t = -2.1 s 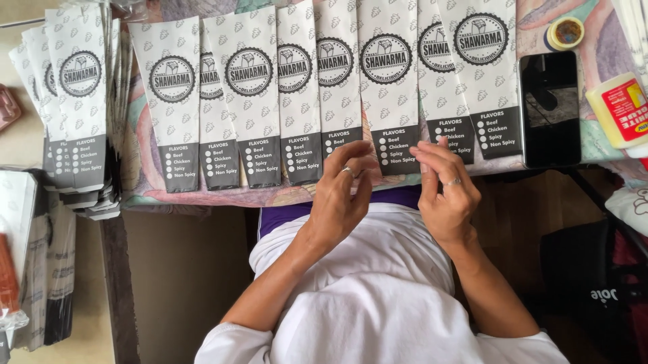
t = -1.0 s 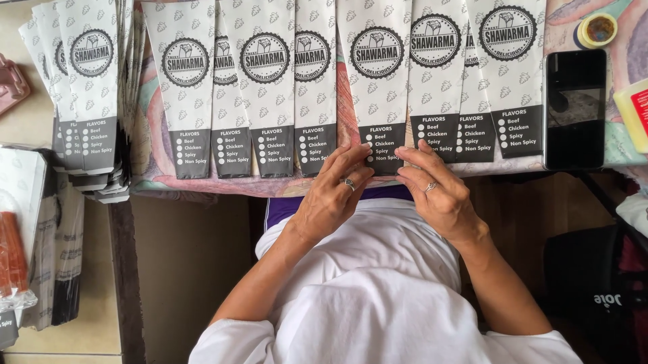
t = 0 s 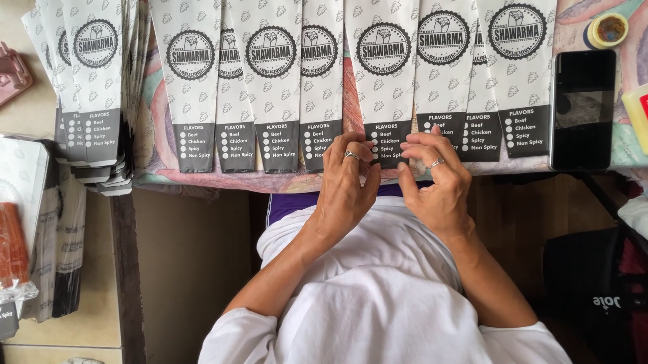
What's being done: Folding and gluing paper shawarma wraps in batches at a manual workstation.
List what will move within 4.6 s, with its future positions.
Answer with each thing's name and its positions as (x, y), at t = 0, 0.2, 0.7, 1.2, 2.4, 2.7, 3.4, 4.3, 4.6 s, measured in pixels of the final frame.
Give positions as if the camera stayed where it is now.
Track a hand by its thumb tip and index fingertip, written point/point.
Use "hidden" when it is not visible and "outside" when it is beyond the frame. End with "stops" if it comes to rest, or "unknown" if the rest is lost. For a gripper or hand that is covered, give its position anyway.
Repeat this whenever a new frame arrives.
printed paper shawarma wrapper: (321, 80) (321, 80) (321, 80) (321, 80) (352, 80) stops
printed paper shawarma wrapper: (386, 79) (386, 79) (385, 79) (385, 78) (407, 76) stops
left hand: (374, 164)/(369, 165) (372, 165)/(369, 161) (390, 161)/(371, 148) (375, 164)/(370, 149) (348, 175)/(349, 163) (344, 174)/(347, 172) (345, 166)/(341, 170) (363, 162)/(340, 153) (346, 164)/(334, 148)
right hand: (397, 158)/(404, 159) (397, 155)/(404, 153) (402, 156)/(403, 154) (400, 155)/(406, 153) (365, 172)/(363, 164) (368, 173)/(368, 170) (368, 163)/(375, 171) (363, 159)/(368, 154) (365, 160)/(369, 157)

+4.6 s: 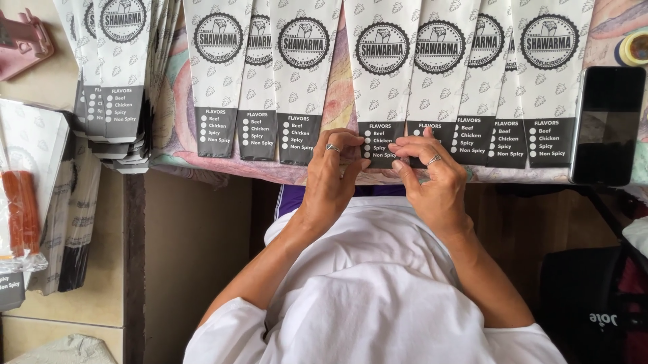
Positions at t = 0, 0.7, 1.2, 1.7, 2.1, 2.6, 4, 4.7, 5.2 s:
printed paper shawarma wrapper: (257, 69) (257, 69) (257, 69) (257, 69) (257, 69) (257, 69) (257, 69) (258, 69) (303, 73)
printed paper shawarma wrapper: (302, 73) (302, 74) (346, 77) (344, 78) (342, 78) (342, 78) (343, 77) (342, 78) (353, 79)
left hand: (368, 161)/(359, 144) (350, 144)/(341, 122) (384, 169)/(361, 153) (331, 172)/(333, 155) (329, 172)/(331, 167) (327, 163)/(328, 164) (327, 152)/(322, 146) (285, 138)/(284, 123) (341, 162)/(320, 129)
right hand: (390, 158)/(395, 155) (393, 161)/(392, 150) (400, 160)/(398, 145) (346, 171)/(348, 162) (352, 170)/(353, 167) (353, 162)/(358, 168) (354, 157)/(360, 158) (354, 158)/(352, 155) (362, 156)/(354, 146)

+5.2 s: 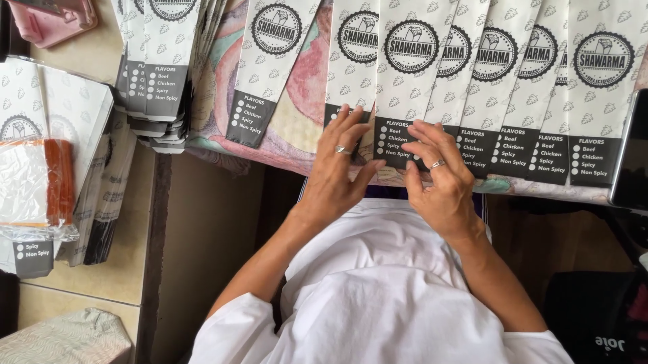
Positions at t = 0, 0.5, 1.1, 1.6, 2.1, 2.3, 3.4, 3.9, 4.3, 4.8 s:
printed paper shawarma wrapper: (268, 58) (268, 58) (268, 58) (268, 58) (268, 58) (268, 58) (268, 58) (268, 58) (268, 58) (305, 62)
left hand: (382, 160)/(367, 125) (336, 166)/(336, 147) (331, 162)/(337, 160) (330, 159)/(333, 158) (333, 151)/(329, 155) (334, 149)/(325, 152) (330, 145)/(323, 134) (335, 148)/(320, 135) (299, 137)/(306, 124) (339, 132)/(320, 105)
right hand: (407, 156)/(402, 145) (348, 163)/(347, 153) (354, 164)/(357, 165) (354, 160)/(358, 160) (354, 155)/(361, 165) (355, 152)/(363, 162) (357, 157)/(364, 153) (348, 153)/(362, 151) (355, 155)/(359, 149) (360, 158)/(351, 142)

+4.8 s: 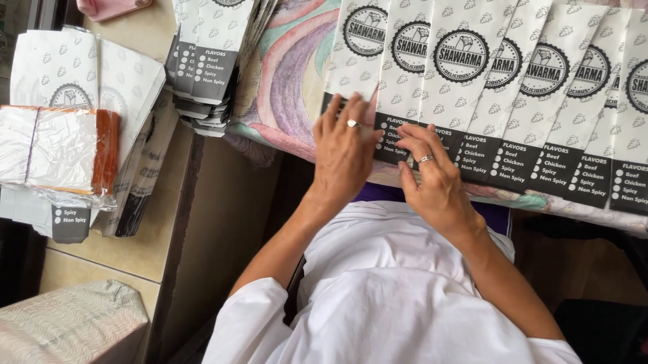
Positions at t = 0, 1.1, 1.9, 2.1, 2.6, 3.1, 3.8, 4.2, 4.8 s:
left hand: (382, 133)/(368, 105) (319, 148)/(326, 149) (321, 148)/(321, 147) (321, 147)/(321, 148) (322, 143)/(320, 147) (327, 141)/(317, 142) (323, 134)/(311, 123) (326, 132)/(312, 121) (328, 132)/(313, 116)
right hand: (402, 160)/(397, 144) (344, 154)/(350, 155) (342, 154)/(349, 151) (344, 153)/(351, 155) (345, 146)/(351, 152) (347, 144)/(355, 152) (345, 144)/(355, 144) stops

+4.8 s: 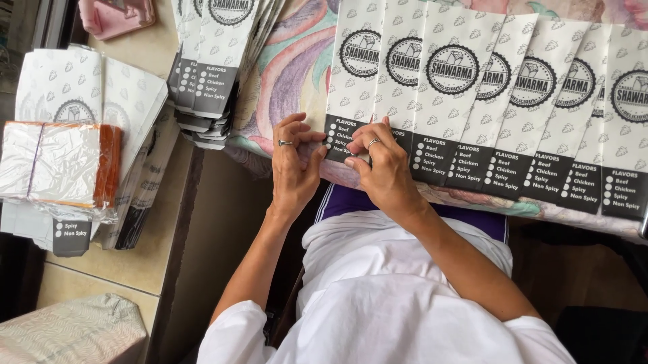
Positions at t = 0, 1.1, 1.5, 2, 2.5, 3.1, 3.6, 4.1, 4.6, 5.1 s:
printed paper shawarma wrapper: (446, 97) (446, 97) (448, 95) (448, 95) (434, 88) stops
left hand: (325, 142)/(310, 126) (389, 159)/(386, 148) (428, 170)/(430, 149) (421, 167)/(429, 148) (461, 175)/(468, 159) (455, 176)/(475, 161) (500, 188)/(510, 159) (492, 188)/(506, 156) (491, 185)/(517, 160) (547, 193)/(551, 165)
right hand: (345, 156)/(353, 151) (489, 155)/(497, 146) (435, 172)/(443, 167) (454, 171)/(455, 165) (475, 177)/(482, 171) (492, 185)/(506, 171) (513, 184)/(526, 176) (519, 183)/(526, 176) (537, 185)/(537, 179) (559, 189)/(571, 186)

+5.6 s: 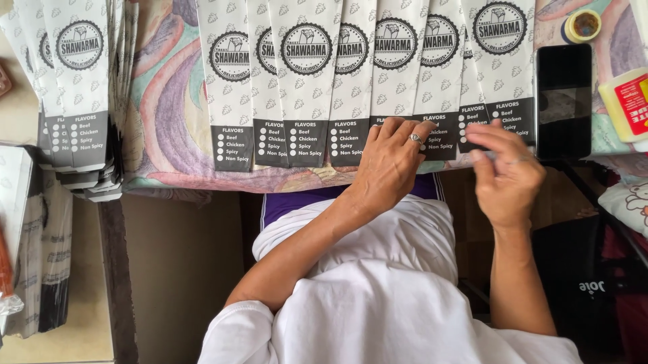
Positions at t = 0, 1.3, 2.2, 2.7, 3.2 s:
printed paper shawarma wrapper: (231, 84) (231, 84) (231, 84) (280, 74) (314, 84)
printed paper shawarma wrapper: (306, 78) (306, 78) (306, 78) (327, 79) (355, 81)
printed paper shawarma wrapper: (504, 61) (487, 68) (485, 69) (445, 56) (445, 62)
left hand: (416, 150)/(432, 124) (501, 145)/(501, 128) (320, 92)/(284, 54) (343, 90)/(287, 55) (331, 237)/(328, 214)
right hand: (478, 143)/(471, 136) (510, 138)/(510, 133) (462, 127)/(496, 86) (374, 158)/(392, 105) (417, 225)/(408, 203)

